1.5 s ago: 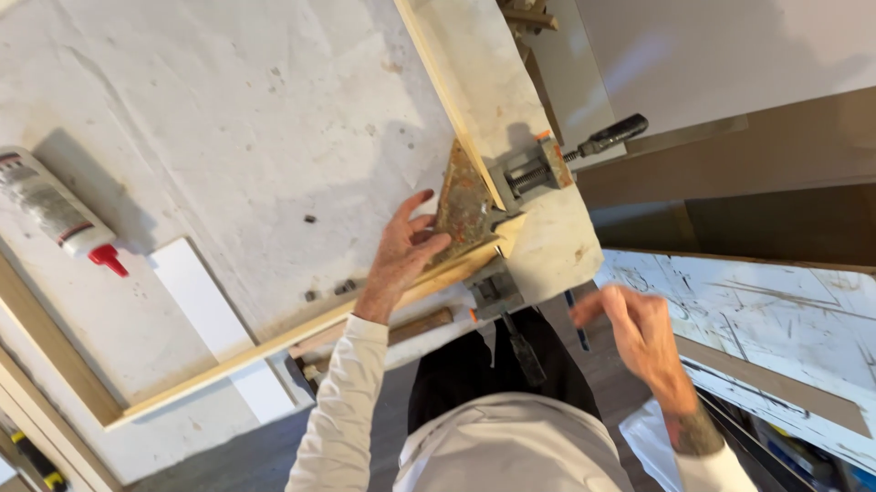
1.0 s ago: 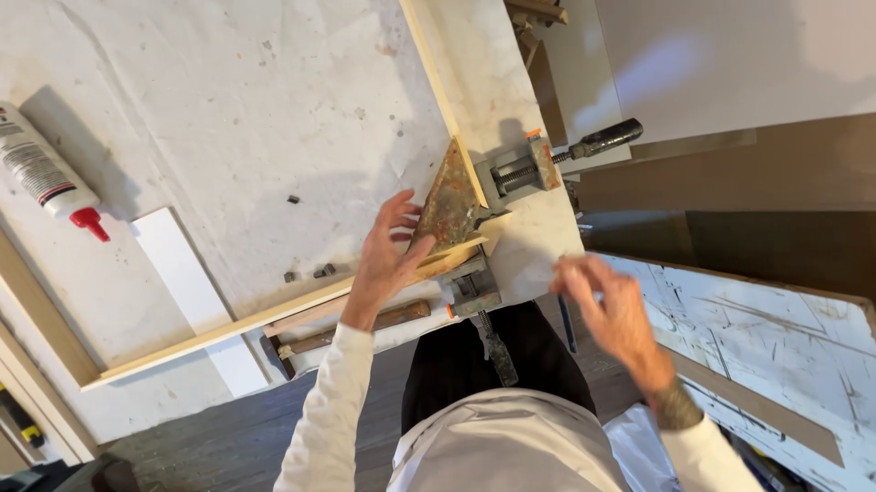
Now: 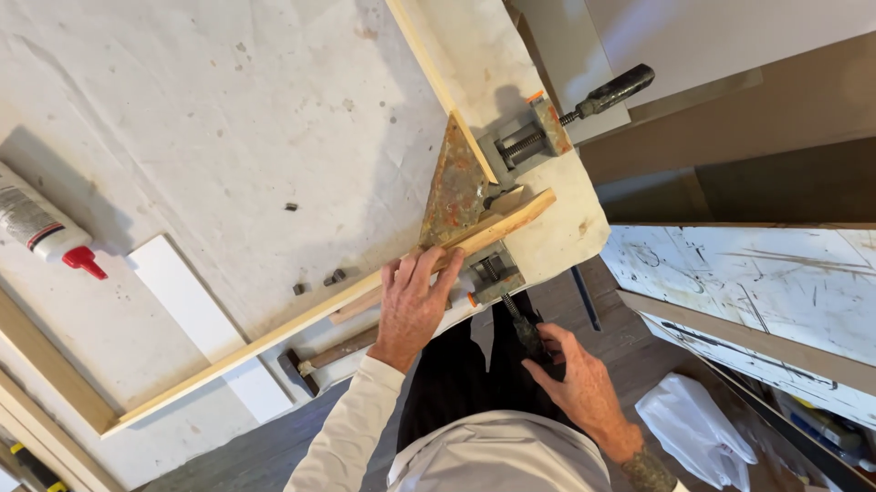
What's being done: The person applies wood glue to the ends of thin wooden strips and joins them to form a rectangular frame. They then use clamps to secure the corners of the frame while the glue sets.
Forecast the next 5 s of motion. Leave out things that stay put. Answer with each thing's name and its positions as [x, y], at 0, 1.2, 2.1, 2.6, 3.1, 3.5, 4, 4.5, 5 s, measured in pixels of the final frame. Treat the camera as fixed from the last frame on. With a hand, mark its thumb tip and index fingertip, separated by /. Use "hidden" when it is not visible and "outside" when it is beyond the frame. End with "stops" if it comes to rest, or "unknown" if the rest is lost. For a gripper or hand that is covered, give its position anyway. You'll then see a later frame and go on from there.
thin mitered wooden strip: [427, 66] [427, 66] [427, 66] [427, 66] [420, 45] [435, 68] [428, 52] [437, 73] [444, 93]
black clamp screw handle: [532, 342] [530, 342] [528, 336] [520, 323] [527, 332] stops
left hand: [442, 270]/[459, 251] [454, 250]/[459, 250] [454, 250]/[462, 251] [454, 255]/[461, 248] [475, 246]/[478, 236] [480, 253]/[483, 233] [479, 239]/[480, 181] [489, 224]/[474, 117] [480, 205]/[465, 122]
right hand: [525, 366]/[540, 327] [537, 342]/[519, 353] [538, 319]/[511, 342] [499, 329]/[524, 334] [435, 26]/[441, 2] [446, 63]/[443, 33] [423, 40]/outside [603, 127]/[588, 64] [619, 127]/[598, 90]

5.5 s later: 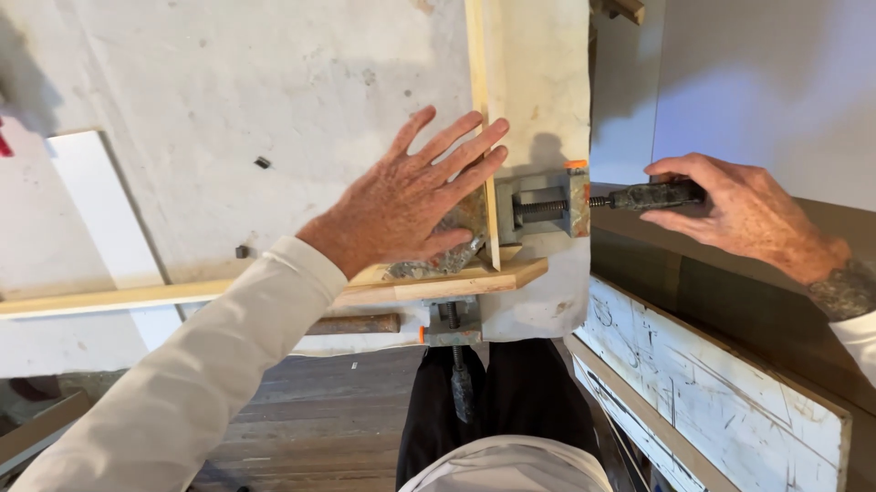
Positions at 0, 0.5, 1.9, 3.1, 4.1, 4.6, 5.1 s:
black clamp screw handle: [657, 195] [658, 201] [701, 188] [650, 199] [641, 196] [638, 200] [652, 197]
left hand: [474, 245]/[506, 152] [470, 224]/[452, 201] [470, 218]/[472, 147] [468, 229]/[483, 106] stops
right hand: [654, 226]/[656, 170] [650, 182]/[644, 170] [464, 54]/[459, 36] [655, 222]/[655, 182] [643, 204]/[640, 185] [616, 222]/[642, 209] [491, 258]/[551, 262]

